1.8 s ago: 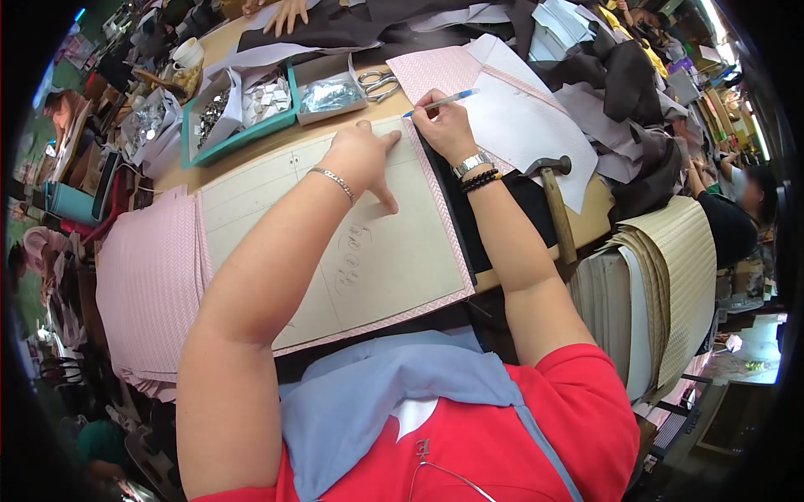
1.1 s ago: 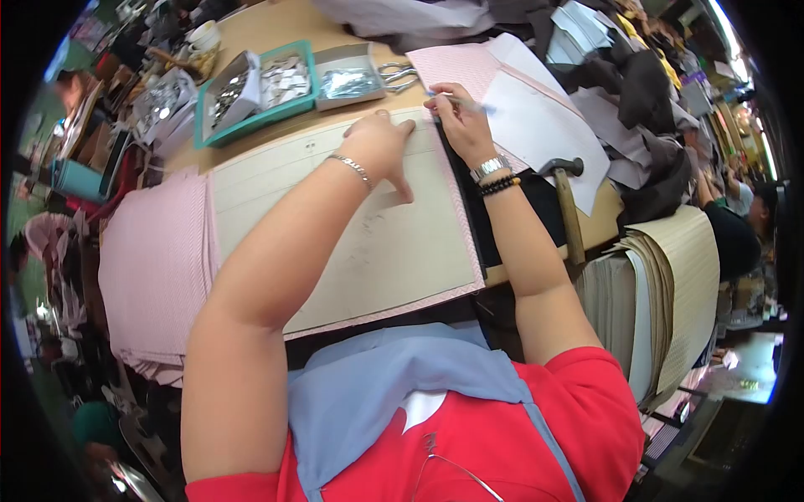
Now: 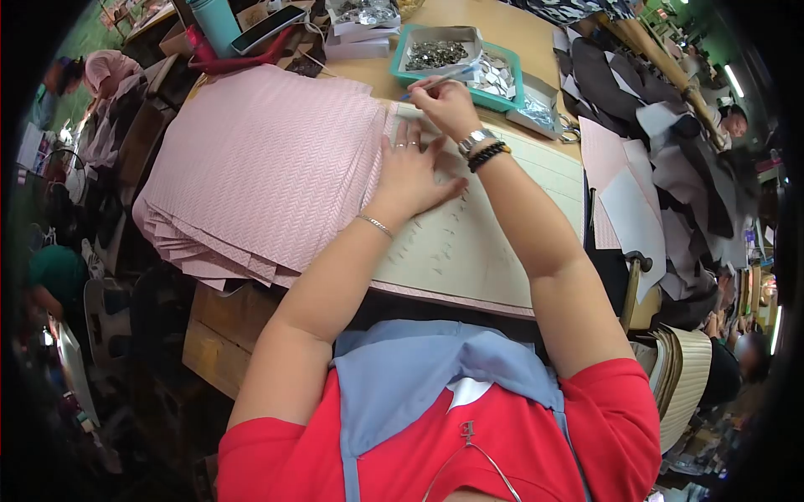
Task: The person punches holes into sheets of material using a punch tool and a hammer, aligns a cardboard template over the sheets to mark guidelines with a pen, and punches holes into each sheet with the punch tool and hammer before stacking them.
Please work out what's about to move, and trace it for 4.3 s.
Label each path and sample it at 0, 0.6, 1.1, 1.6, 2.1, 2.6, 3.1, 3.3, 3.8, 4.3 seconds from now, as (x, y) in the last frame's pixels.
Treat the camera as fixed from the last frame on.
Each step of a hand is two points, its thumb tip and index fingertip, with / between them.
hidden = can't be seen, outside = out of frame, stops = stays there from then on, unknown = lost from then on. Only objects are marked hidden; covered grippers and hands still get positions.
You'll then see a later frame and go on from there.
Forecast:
blue ballpoint pen: (436, 83) (424, 83) (422, 86) (496, 279) (433, 298) (459, 298) (589, 322) (591, 319) (604, 307) (595, 293)
cardboard template with handwriting: (471, 220) (466, 224) (463, 234) (469, 229) (475, 225) (480, 221) (480, 228) (481, 225) (491, 216) (487, 218)
right hand: (414, 93)/(414, 90) (403, 96)/(408, 97) (404, 97)/(415, 100) (466, 287)/(463, 283) (412, 298)/(411, 292) (435, 300)/(436, 296) (568, 319)/(568, 319) (571, 317)/(571, 317) (584, 305)/(582, 302) (591, 281)/(592, 275)

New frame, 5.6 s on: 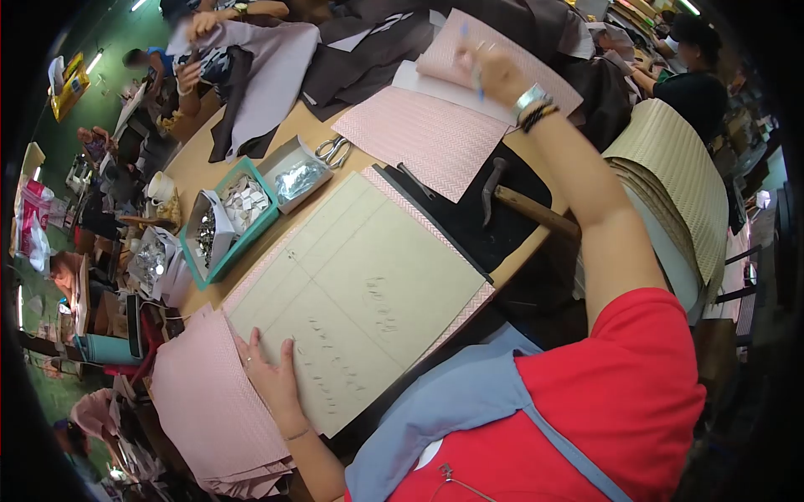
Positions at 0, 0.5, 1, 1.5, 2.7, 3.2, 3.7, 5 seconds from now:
blue ballpoint pen: (474, 63) (413, 168) (435, 213) (405, 234) (576, 144) (602, 142) (610, 142) (597, 140)
cardboard template with handwriting: (352, 295) (347, 300) (349, 308) (199, 317) (389, 108) (451, 66) (462, 60) (446, 89)
pink herringbone sheet: (467, 307) (467, 307) (414, 306) (362, 304) (220, 408) (254, 389) (316, 334) (342, 313)
white-backed pink sheet: (502, 65) (474, 131) (474, 131) (474, 131) hidden hidden hidden hidden
left hand: (289, 345)/(255, 331) (288, 344)/(256, 333) (258, 354)/(227, 338) (170, 418)/(174, 395) (256, 385)/(224, 379) (219, 384)/(238, 355) (353, 373)/(310, 326) (390, 320)/(375, 288)
right hand: (464, 62)/(459, 54) (404, 176)/(405, 165) (426, 214)/(425, 207) (397, 235)/(401, 232) (535, 115)/(520, 106) (561, 102)/(546, 93) (566, 101)/(550, 94) (551, 103)/(544, 89)

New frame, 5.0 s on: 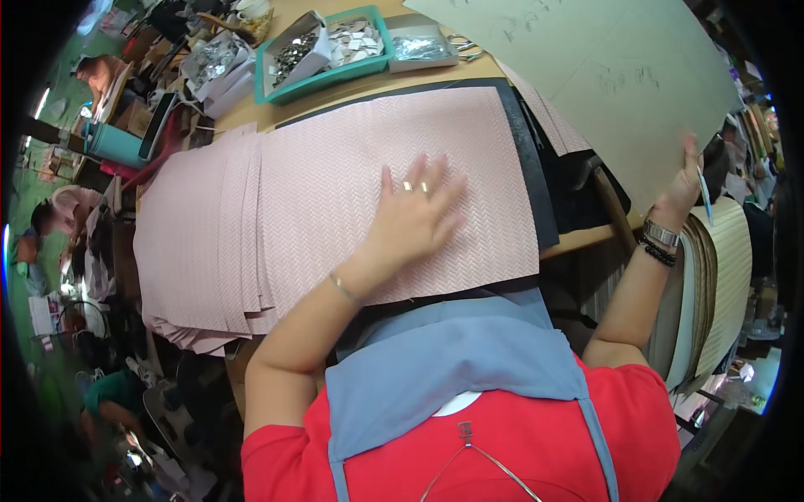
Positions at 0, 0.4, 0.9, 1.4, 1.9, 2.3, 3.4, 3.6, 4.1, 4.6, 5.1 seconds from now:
blue ballpoint pen: (703, 191) (702, 195) (704, 198) (716, 213) (707, 208) (695, 190) (575, 150) (553, 143) (521, 151) (477, 126) (420, 46)
cardboard template with handwriting: (603, 63) (596, 58) (606, 67) (631, 85) (612, 74) (584, 67) (250, 61) stops
metal hole punch: (529, 113) (529, 113) (529, 113) (529, 113) (529, 113) (529, 113) (529, 113) (529, 113) (526, 103) (522, 94) (518, 85)
pink herringbone sheet: (396, 195) (396, 203) (402, 205) (412, 183) (407, 188) stops
left hand: (459, 222)/(460, 183) (444, 114)/(432, 93) (456, 105)/(437, 93) (470, 185)/(464, 127) (470, 275)/(488, 236) (437, 228)/(441, 188) (191, 124)/(182, 126) (240, 127)/(192, 119) (464, 217)/(463, 187) (481, 182)/(472, 150) (458, 169)/(456, 147)
right hand: (690, 137)/(686, 123) (688, 145)/(681, 134) (691, 157)/(684, 147) (709, 168)/(703, 155) (698, 156)/(687, 140) (681, 143)/(667, 124) (554, 136)/(557, 124) (537, 142)/(543, 123) (514, 159)/(497, 125) (474, 121)/(480, 85) (522, 86)/(520, 81)

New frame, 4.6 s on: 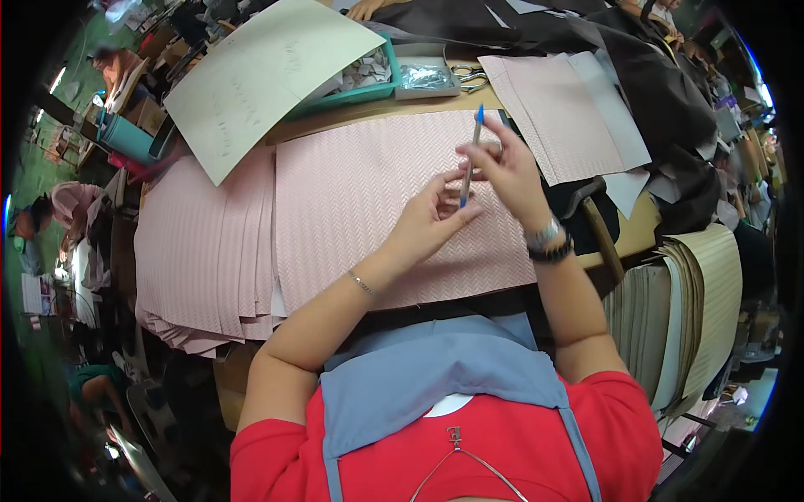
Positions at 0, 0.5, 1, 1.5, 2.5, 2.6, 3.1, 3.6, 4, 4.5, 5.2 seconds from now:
blue ballpoint pen: (472, 156) (425, 77) (425, 77) (425, 77) hidden hidden hidden hidden hidden hidden hidden
wooden-handled hammer: (598, 226) (598, 226) (598, 226) (594, 220) (594, 217) (595, 218) (599, 218) (501, 20) (547, 156) (587, 221) (587, 221)
metal hole punch: (517, 127) (514, 117) (466, 190) (348, 105) (378, 114) (378, 115) (381, 109) (387, 110) (353, 112) (297, 191) (215, 238)
pink herringbone sheet: (389, 201) (389, 201) (389, 201) (389, 201) (389, 201) (389, 201) (389, 201) (389, 201) (389, 201) (402, 207) (566, 109)
left hand: (473, 207)/(466, 177) (453, 195)/(452, 174) (460, 186)/(472, 178) (347, 102)/(341, 92) (383, 116)/(378, 105) (385, 116)/(379, 105) (388, 120)/(381, 109) (389, 122)/(382, 114) (353, 106)/(354, 107) (308, 191)/(300, 181) (232, 238)/(208, 232)
right hand: (469, 151)/(477, 117) (518, 118)/(516, 113) (473, 202)/(480, 192) (576, 220)/(582, 209) (576, 220)/(581, 210) (577, 220)/(581, 209) (595, 224)/(607, 214) (446, 61)/(463, 29) (538, 174)/(547, 149) (477, 207)/(501, 171) (554, 133)/(552, 112)

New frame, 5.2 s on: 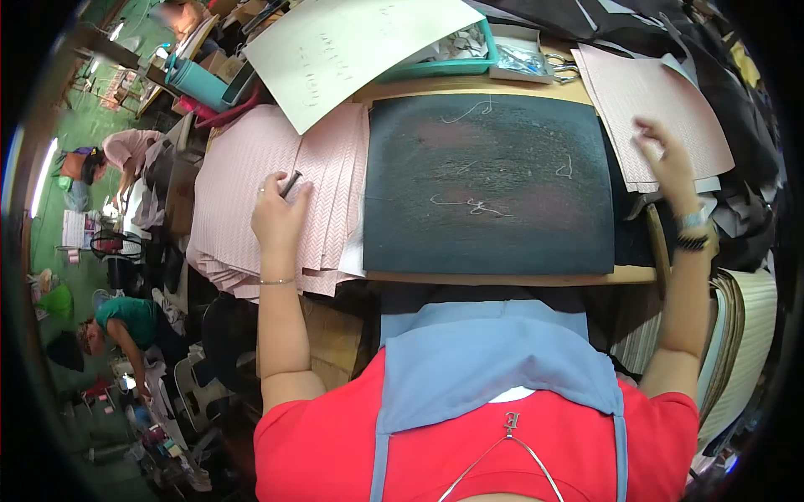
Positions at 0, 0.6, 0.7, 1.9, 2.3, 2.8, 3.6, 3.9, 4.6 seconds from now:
wooden-handled hammer: (655, 236) (655, 236) (655, 236) (652, 218) (651, 220) (651, 221) (629, 52) (535, 98) (664, 237)
metal hole punch: (289, 186) (396, 199) (470, 184) (463, 100) (482, 109) (486, 109) (490, 105) (490, 109) (360, 149)
pink herringbone sheet: (258, 182) (324, 196) (381, 204) (495, 207) stops
left hand: (308, 188)/(283, 179) (405, 205)/(403, 205) (481, 190)/(483, 189) (467, 102)/(464, 91) (485, 113)/(482, 100) (488, 114)/(486, 102) (493, 119)/(488, 103) (493, 120)/(489, 109) (378, 149)/(367, 141)
right hand: (641, 139)/(641, 119) (494, 240)/(489, 210) (490, 234)/(492, 202) (643, 226)/(656, 207) (643, 224)/(656, 207) (642, 225)/(655, 207) (605, 89)/(614, 55) (537, 133)/(541, 107) (581, 219)/(601, 190)

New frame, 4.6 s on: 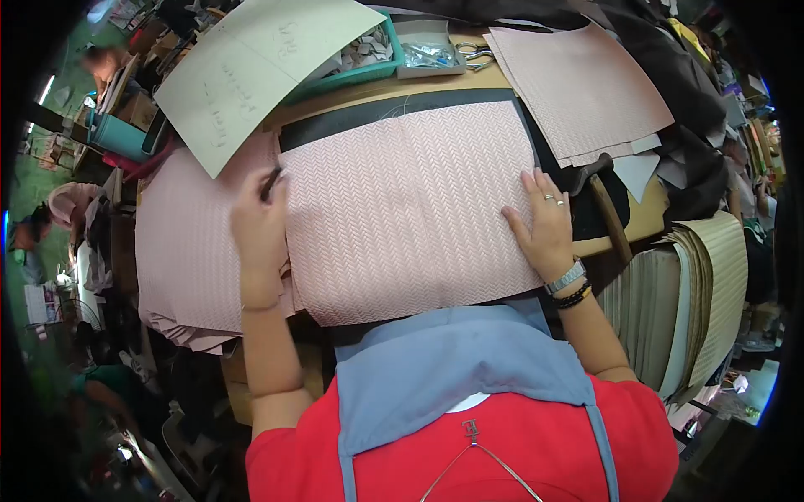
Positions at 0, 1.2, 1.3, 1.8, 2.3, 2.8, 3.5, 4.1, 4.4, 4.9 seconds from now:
wooden-handled hammer: (605, 203) (605, 203) (605, 203) (605, 203) (599, 194) (601, 195) (596, 63) (602, 185) (611, 226) (611, 226)
metal hole punch: (270, 183) (445, 165) (429, 176) (361, 109) (399, 100) (405, 102) (409, 99) (359, 104) (273, 178) (237, 219)
pink herringbone sheet: (412, 213) (575, 97) (575, 97) (575, 97) (575, 97) (575, 97) (575, 97) (575, 97) (575, 97) hidden
pink herringbone sheet: (195, 245) (380, 207) (406, 206) (421, 210) (421, 208) (421, 208) (421, 208) (421, 208) (418, 210) (499, 137)
left hand: (287, 180)/(276, 173) (453, 174)/(462, 175) (432, 176)/(443, 171) (361, 108)/(358, 94) (405, 101)/(401, 89) (410, 107)/(406, 90) (412, 108)/(408, 93) (358, 94)/(363, 94) (287, 177)/(283, 178) (253, 222)/(240, 217)
right hand: (513, 208)/(529, 175) (490, 195)/(487, 169) (523, 180)/(522, 159) (532, 184)/(544, 150) (593, 203)/(607, 184) (595, 201)/(608, 185) (566, 88)/(572, 63) (597, 198)/(610, 179) (528, 206)/(540, 181) (621, 68)/(618, 49)

